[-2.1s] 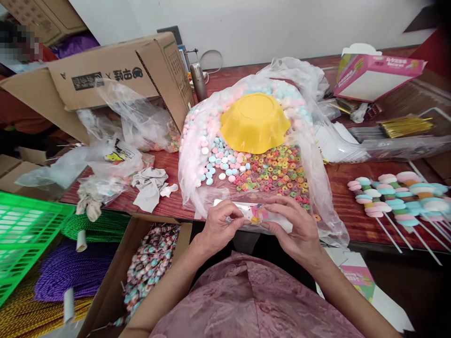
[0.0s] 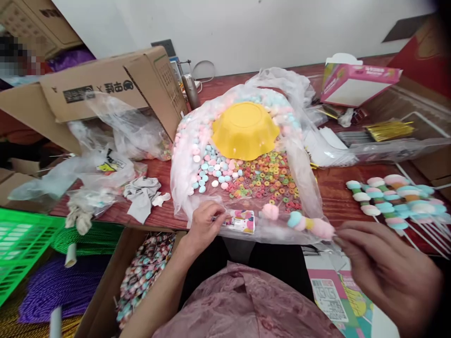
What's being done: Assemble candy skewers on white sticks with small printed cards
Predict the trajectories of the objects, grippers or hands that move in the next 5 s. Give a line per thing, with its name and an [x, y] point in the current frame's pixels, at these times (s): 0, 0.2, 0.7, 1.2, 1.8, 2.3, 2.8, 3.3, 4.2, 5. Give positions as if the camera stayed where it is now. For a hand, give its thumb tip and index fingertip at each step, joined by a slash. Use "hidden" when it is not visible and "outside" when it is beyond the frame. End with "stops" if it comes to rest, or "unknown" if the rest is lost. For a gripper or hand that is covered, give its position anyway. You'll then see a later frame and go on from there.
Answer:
pastel candy skewer on white stick: hidden [283, 224] [280, 235] [279, 232] [274, 238] [278, 234] [279, 198] [258, 186] [296, 215] [289, 232]
clear printed candy sleeve: [237, 221] [237, 220] [239, 224] [238, 226] [238, 225] [238, 226] [243, 223] [241, 224] [235, 218] [243, 227]
left hand: [228, 212]/[226, 215] [230, 215]/[228, 218] [234, 221]/[235, 227] [234, 227]/[228, 229] [232, 230]/[231, 233] [237, 229]/[241, 227] [237, 222]/[239, 219] [236, 219]/[234, 224] [233, 223]/[233, 221] [238, 229]/[242, 227]

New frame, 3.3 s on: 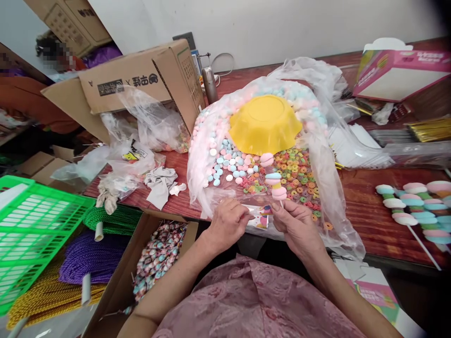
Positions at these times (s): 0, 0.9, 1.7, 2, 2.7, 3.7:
pastel candy skewer on white stick: [275, 182] [315, 214] [307, 231] [303, 237] [296, 243] [279, 236]
clear printed candy sleeve: [255, 218] [249, 212] [257, 221] [258, 232] [259, 242] [256, 237]
left hand: [250, 213]/[248, 218] [247, 216]/[247, 214] [253, 222]/[256, 221] [252, 228]/[254, 230] [258, 245]/[257, 243] [267, 251]/[267, 233]
right hand: [272, 209]/[272, 215] [333, 232]/[326, 217] [356, 237]/[333, 228] [353, 236]/[336, 230] [349, 239]/[325, 238] [323, 231]/[301, 233]

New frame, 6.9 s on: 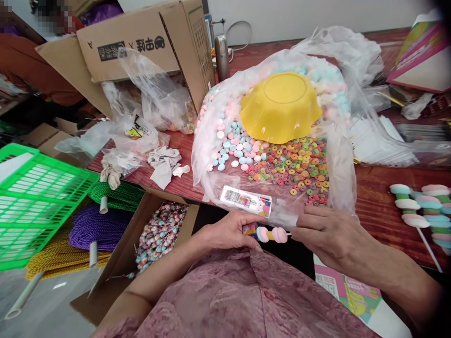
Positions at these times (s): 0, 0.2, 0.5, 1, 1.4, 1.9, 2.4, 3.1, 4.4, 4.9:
pastel candy skewer on white stick: [266, 235] [262, 235] [261, 234] [266, 237] [261, 233] [257, 224] [257, 224] [252, 227] [247, 230] [251, 230]
clear printed candy sleeve: [249, 230] [250, 234] [241, 235] [247, 237] [245, 236] [241, 228] [242, 225] [241, 228] stops
left hand: [266, 256]/[272, 224] [270, 258]/[280, 228] [249, 268]/[264, 219] [256, 268]/[246, 249] [258, 265]/[245, 244] [248, 264]/[241, 240] [256, 255]/[251, 238] [255, 259]/[243, 239] [260, 256]/[253, 236] [255, 262]/[244, 242]
right hand: [299, 232]/[301, 244] [291, 237]/[288, 244] [294, 234]/[287, 238] [300, 233]/[294, 239] [286, 231]/[285, 230] [288, 220]/[286, 220] [286, 222]/[282, 225] [278, 219]/[277, 229] [270, 223]/[271, 232] [281, 223]/[270, 227]

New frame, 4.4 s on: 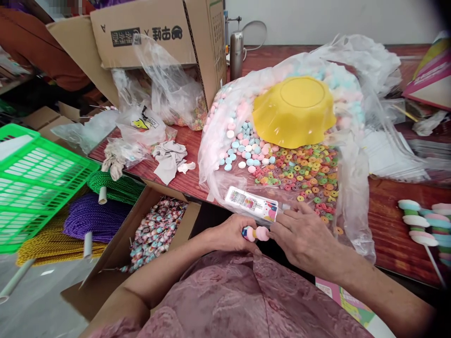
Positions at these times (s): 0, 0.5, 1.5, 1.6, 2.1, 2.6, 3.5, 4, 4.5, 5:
pastel candy skewer on white stick: [253, 234] [258, 234] [253, 234] [253, 237] [252, 242] [252, 227] [248, 224] [247, 229] [244, 224] [240, 223]
clear printed candy sleeve: [247, 233] [246, 234] [235, 236] [236, 240] [238, 242] [244, 229] [242, 224] [242, 230] [239, 224] [237, 225]
left hand: [265, 262]/[257, 240] [262, 268]/[249, 245] [237, 263]/[239, 254] [237, 267]/[238, 260] [245, 266]/[241, 260] [253, 244]/[248, 223] [244, 237]/[244, 225] [243, 238]/[246, 229] [237, 224]/[237, 222] [246, 230]/[236, 224]
right hand: [279, 229]/[279, 238] [290, 229]/[279, 232] [286, 226]/[276, 229] [286, 226]/[276, 230] [285, 236]/[275, 239] [280, 228]/[277, 227] [274, 229]/[272, 228] [270, 234]/[267, 236] [268, 230]/[265, 230] [270, 233]/[258, 235]

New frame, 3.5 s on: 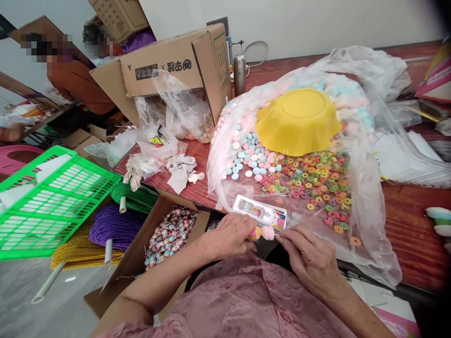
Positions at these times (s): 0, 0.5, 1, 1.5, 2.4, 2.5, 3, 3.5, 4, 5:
pastel candy skewer on white stick: [257, 232] [255, 237] [253, 232] [249, 231] [243, 219] [244, 219] [247, 219] [245, 226] [245, 226] [248, 235]
clear printed candy sleeve: [252, 233] [251, 238] [248, 232] [247, 233] [239, 220] [240, 218] [243, 219] [243, 226] [241, 226] [241, 236]
left hand: [254, 246]/[253, 234] [253, 246]/[255, 238] [246, 232]/[246, 230] [255, 239]/[245, 232] [240, 218]/[238, 216] [238, 217]/[237, 214] [243, 223]/[241, 215] [238, 217]/[239, 218] [251, 245]/[242, 227] [253, 268]/[243, 244]
right hand: [283, 238]/[281, 236] [279, 243]/[275, 244] [276, 238]/[274, 238] [278, 241]/[266, 244] [270, 232]/[264, 233] [274, 232]/[267, 231] [278, 230]/[271, 231] [266, 232]/[265, 246] [275, 229]/[272, 231] [289, 229]/[278, 233]

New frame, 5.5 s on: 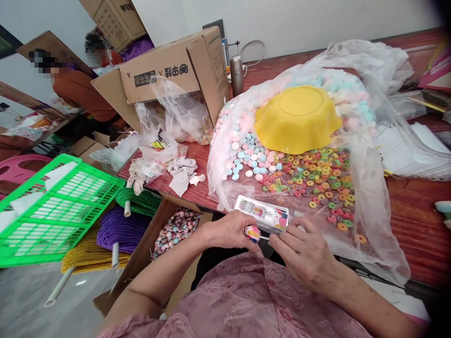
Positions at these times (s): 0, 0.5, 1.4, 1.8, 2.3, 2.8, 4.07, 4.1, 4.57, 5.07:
pastel candy skewer on white stick: [252, 233] [262, 230] [265, 222] [266, 219] [263, 239] [263, 227] hidden hidden [292, 234] [299, 219]
clear printed candy sleeve: [251, 233] [260, 229] [263, 226] [263, 223] [260, 245] [261, 231] hidden hidden hidden [292, 225]
left hand: [267, 258]/[254, 241] [274, 247]/[262, 241] [274, 234]/[274, 224] [273, 230]/[274, 221] [269, 228]/[276, 221] [271, 215]/[270, 227] [295, 229]/[283, 238] [295, 228]/[282, 236] [304, 239]/[294, 248] [309, 218]/[297, 228]
right hand: [277, 242]/[269, 243] [283, 229]/[274, 234] [274, 208]/[273, 214] [281, 223]/[276, 221] [283, 225]/[272, 224] [276, 221]/[275, 210] [306, 226]/[294, 226] [308, 225]/[293, 219] [308, 236]/[304, 239] unknown

